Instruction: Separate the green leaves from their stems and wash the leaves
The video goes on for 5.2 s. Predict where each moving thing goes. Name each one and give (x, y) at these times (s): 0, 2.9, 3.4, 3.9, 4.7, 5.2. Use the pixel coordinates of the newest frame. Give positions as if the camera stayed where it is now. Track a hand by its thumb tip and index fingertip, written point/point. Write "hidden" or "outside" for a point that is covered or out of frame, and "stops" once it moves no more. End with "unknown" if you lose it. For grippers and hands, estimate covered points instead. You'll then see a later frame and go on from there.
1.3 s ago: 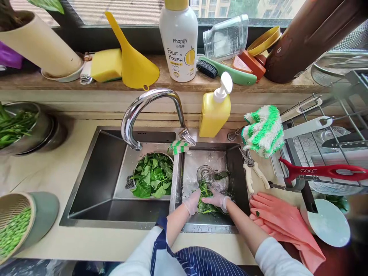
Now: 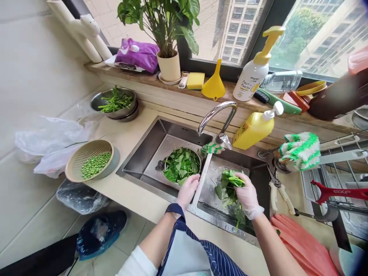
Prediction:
small loose green leaves: hidden (229, 185) (217, 193) (203, 203) hidden hidden
left hand: (198, 181)/(200, 177) (211, 211)/(213, 211) (214, 194)/(217, 196) (187, 180)/(188, 176) (179, 178)/(179, 175) (185, 178)/(185, 175)

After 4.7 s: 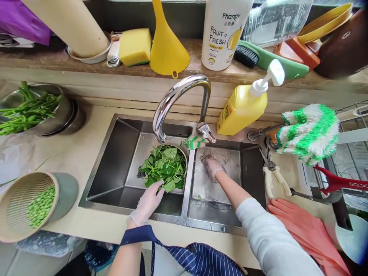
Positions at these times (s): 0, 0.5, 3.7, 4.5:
left hand: (162, 188)/(162, 182) (168, 187)/(170, 181) (171, 174)/(173, 171) unknown

